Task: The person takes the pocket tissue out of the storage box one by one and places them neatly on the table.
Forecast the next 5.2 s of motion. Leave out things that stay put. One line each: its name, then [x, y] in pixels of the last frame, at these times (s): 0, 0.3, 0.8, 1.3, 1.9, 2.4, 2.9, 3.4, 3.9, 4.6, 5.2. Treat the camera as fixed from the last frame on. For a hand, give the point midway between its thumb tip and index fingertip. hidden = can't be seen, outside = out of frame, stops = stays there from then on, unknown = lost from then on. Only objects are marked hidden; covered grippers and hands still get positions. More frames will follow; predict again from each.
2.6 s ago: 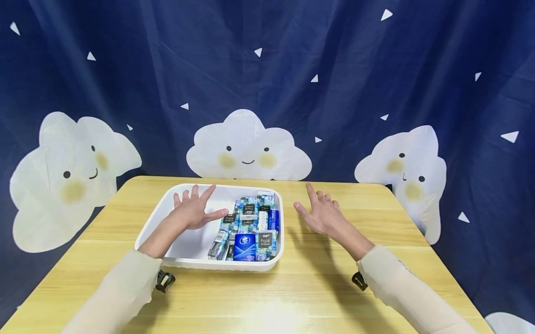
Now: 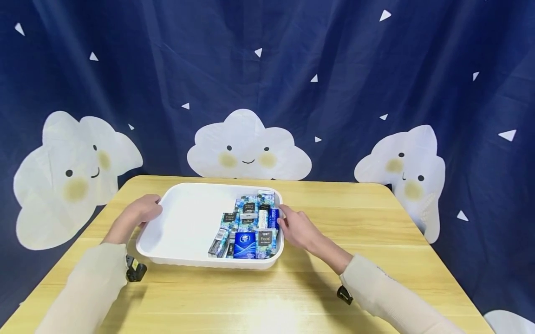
blue floral tissue pack with black label: [266, 242] [266, 242] [266, 242] [266, 242] [266, 242] [266, 243] [266, 242] [265, 242] [266, 237] [285, 207] [304, 219]
right hand: [277, 213] [277, 213] [277, 212] [272, 210] [261, 221] [258, 232] [260, 238] [260, 241] [261, 234] [281, 203] [301, 212]

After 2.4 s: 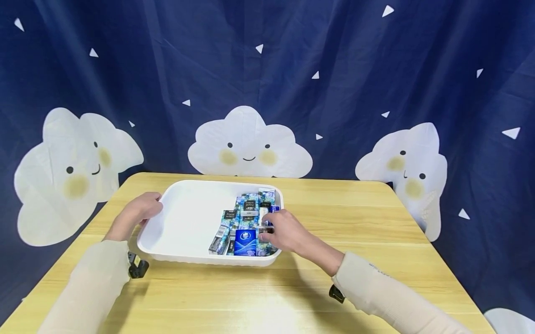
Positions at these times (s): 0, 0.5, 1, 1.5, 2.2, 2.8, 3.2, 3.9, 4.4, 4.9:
blue floral tissue pack with black label: [267, 240] [266, 239] [266, 239] [266, 235] [285, 204] [304, 217] [306, 223] [306, 223] [306, 223] [302, 221]
right hand: [259, 230] [260, 236] [260, 239] [261, 232] [281, 200] [302, 210] [302, 216] [307, 216] [304, 217] [301, 225]

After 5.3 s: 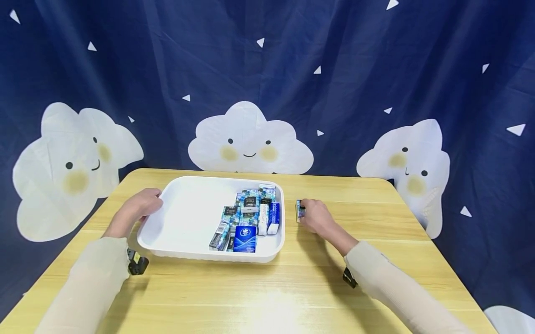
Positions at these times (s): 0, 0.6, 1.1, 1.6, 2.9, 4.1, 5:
blue floral tissue pack with black label: [303, 211] [305, 204] [307, 203] stops
right hand: [302, 213] [306, 205] [308, 204] [308, 204] [282, 195] [241, 224] [236, 236]

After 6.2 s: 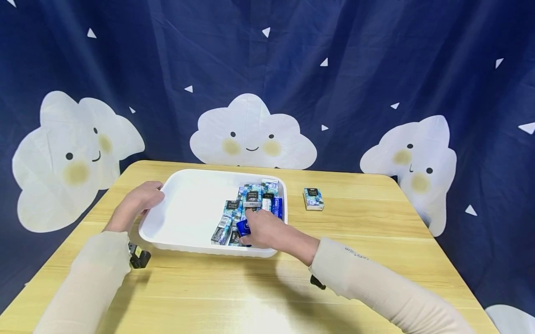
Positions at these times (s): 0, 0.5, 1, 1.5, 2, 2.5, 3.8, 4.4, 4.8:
dark blue tissue pack: [247, 231] [247, 231] [249, 228] [256, 214] [279, 195] [306, 183] [330, 191] [328, 193] [326, 197]
right hand: [241, 229] [242, 231] [244, 225] [252, 212] [276, 194] [303, 179] [329, 186] [328, 189] [326, 193]

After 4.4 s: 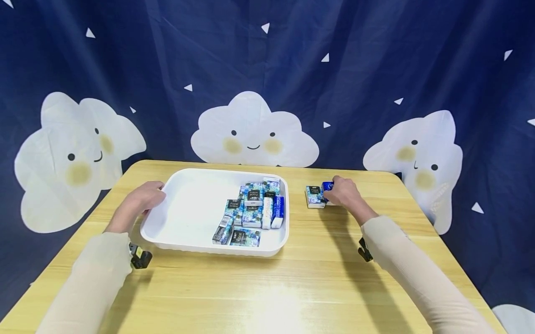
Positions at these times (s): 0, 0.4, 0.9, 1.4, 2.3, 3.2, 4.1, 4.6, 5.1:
right hand: [330, 187] [329, 191] [330, 192] [329, 193] [328, 194] [329, 193] [299, 181] [271, 194] [258, 216]

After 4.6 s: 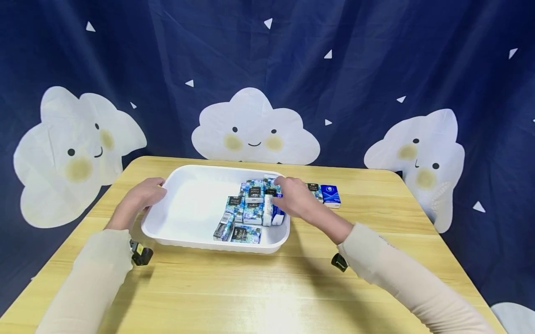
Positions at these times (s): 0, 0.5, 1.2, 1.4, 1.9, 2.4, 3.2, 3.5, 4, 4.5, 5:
right hand: [272, 192] [259, 213] [249, 229] [249, 234] [257, 238] [260, 240] [252, 230] stops

